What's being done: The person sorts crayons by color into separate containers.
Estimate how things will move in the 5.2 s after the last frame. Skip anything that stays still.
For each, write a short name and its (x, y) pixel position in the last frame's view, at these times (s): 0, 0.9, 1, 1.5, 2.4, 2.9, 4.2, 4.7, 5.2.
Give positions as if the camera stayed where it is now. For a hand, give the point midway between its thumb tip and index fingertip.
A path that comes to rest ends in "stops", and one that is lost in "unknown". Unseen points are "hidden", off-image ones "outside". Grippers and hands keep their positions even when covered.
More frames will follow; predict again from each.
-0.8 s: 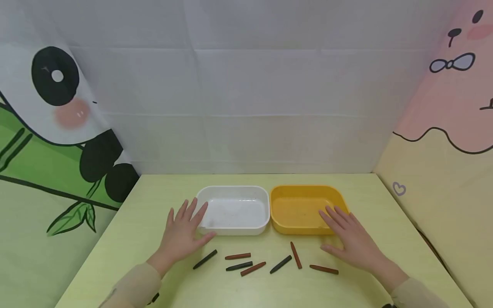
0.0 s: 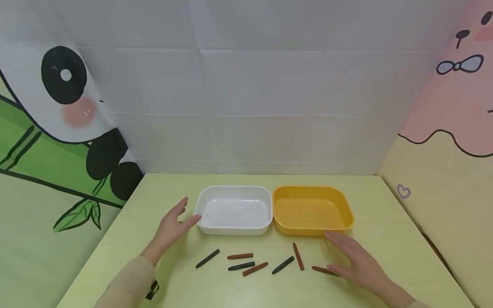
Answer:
brown crayon: (325, 270) (325, 270) (325, 270) (325, 270) (324, 260) (311, 243) (258, 207) (251, 199) (250, 196)
right hand: (318, 249) (315, 261) (315, 262) (313, 266) (312, 260) (299, 243) (249, 207) (242, 199) (241, 195)

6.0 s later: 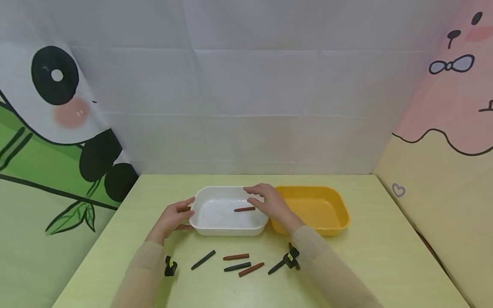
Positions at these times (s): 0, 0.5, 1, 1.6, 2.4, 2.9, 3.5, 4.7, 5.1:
brown crayon: (295, 257) (295, 257) (295, 257) (295, 257) (297, 252) (297, 251) (299, 253) (291, 240) (287, 227)
right hand: (239, 195) (252, 209) (269, 223) (287, 242) (288, 252) (288, 251) (289, 252) (285, 239) (279, 227)

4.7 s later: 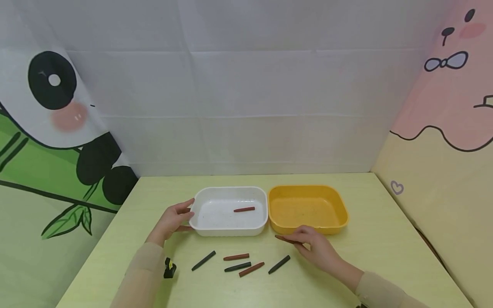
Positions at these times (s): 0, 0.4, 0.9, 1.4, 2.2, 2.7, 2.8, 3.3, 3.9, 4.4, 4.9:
brown crayon: (288, 240) (283, 228) (271, 215) (258, 207) (248, 203) (245, 206) (244, 206) (244, 226) stops
right hand: (282, 240) (275, 228) (264, 216) (252, 208) (242, 202) (240, 205) (239, 205) (237, 203) (242, 213) (244, 229) (245, 252)

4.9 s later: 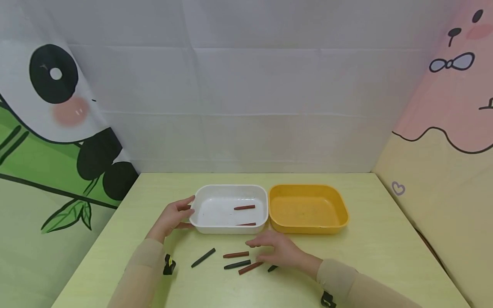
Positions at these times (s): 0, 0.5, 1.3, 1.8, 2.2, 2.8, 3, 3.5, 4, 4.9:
brown crayon: (251, 268) (251, 268) (250, 269) (251, 267) (251, 255) (253, 234) (253, 227) (255, 214) (250, 208) (245, 202)
right hand: (245, 250) (244, 261) (242, 267) (244, 264) (246, 254) (248, 234) (248, 227) (249, 214) (244, 208) (239, 201)

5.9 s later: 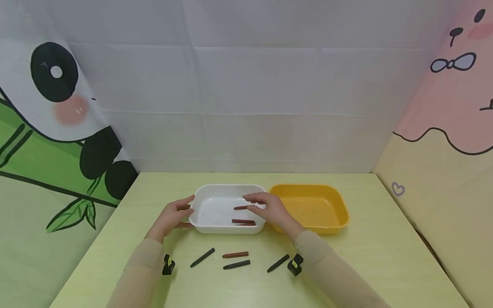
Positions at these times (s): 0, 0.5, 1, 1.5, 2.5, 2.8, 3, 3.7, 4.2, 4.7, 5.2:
brown crayon: (236, 254) (236, 254) (236, 254) (236, 254) (238, 253) (238, 253) (238, 253) (240, 245) (242, 239) (252, 221) (250, 205)
right hand: (239, 203) (239, 209) (235, 233) (231, 247) (232, 251) (231, 252) (231, 252) (234, 244) (236, 237) (242, 220) (243, 206)

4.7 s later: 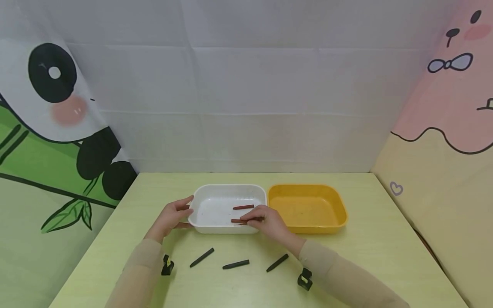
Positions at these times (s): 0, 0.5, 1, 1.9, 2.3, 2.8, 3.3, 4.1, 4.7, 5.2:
brown crayon: (248, 222) (246, 206) (244, 203) (243, 218) stops
left hand: (188, 203) (187, 203) (188, 203) (187, 203) (187, 203) (188, 203) (188, 203) (188, 203) (188, 203) (178, 213)
right hand: (238, 221) (239, 207) (237, 203) (236, 199) (237, 198) (259, 201) (288, 199) (328, 195) (339, 196) (336, 200)

